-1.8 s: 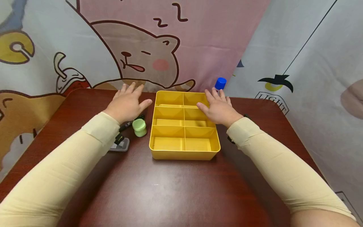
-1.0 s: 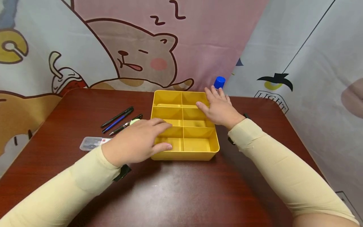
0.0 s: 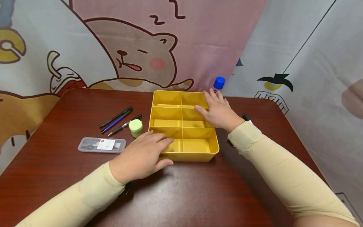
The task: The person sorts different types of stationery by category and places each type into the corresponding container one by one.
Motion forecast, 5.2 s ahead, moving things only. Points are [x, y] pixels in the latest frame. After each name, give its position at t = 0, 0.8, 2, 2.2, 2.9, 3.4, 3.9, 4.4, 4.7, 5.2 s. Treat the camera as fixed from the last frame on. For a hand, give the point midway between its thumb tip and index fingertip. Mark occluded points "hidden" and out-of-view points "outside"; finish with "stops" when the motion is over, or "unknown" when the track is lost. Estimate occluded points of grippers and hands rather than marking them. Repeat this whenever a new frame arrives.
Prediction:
glue stick with blue cap: [218, 86] [218, 86] [218, 86] [218, 86] [211, 97] [215, 89] [204, 83] [196, 90] [193, 96] [189, 101]
left hand: [173, 152] [168, 160] stops

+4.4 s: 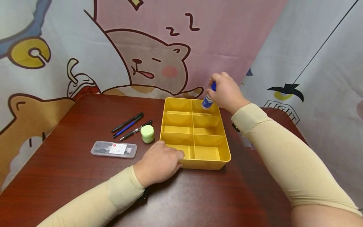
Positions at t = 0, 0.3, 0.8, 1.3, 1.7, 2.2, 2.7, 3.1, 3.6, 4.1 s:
glue stick with blue cap: [209, 97] [205, 103] [201, 107] [201, 108] [201, 108] [201, 108] [202, 108] [204, 105] stops
right hand: [210, 89] [206, 95] [200, 102] [200, 104] [201, 104] [201, 104] [201, 102] [203, 95] [229, 86] [241, 100]

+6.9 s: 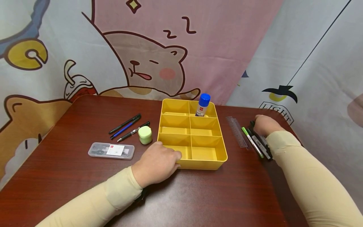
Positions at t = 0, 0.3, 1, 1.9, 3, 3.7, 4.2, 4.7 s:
white marker with black cap: hidden [255, 124] [247, 111] [222, 102] [201, 106] [198, 109] [197, 113] [196, 115]

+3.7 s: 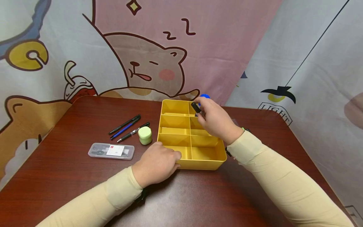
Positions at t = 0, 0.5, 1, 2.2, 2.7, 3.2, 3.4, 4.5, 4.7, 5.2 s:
white marker with black cap: [198, 110] [196, 113] [196, 115] [195, 120] [195, 121] [195, 123] stops
right hand: [197, 108] [197, 111] [196, 114] [196, 121] [196, 122] [196, 124] stops

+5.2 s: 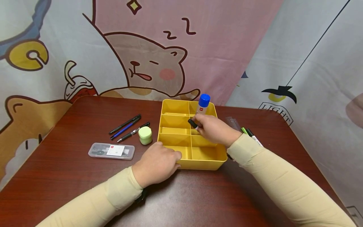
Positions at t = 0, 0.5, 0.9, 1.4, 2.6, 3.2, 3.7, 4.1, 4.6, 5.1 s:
right hand: [196, 127] [200, 126] [211, 119] [227, 115] [242, 128] [242, 135] [241, 137] [241, 139] [241, 140] [243, 144]

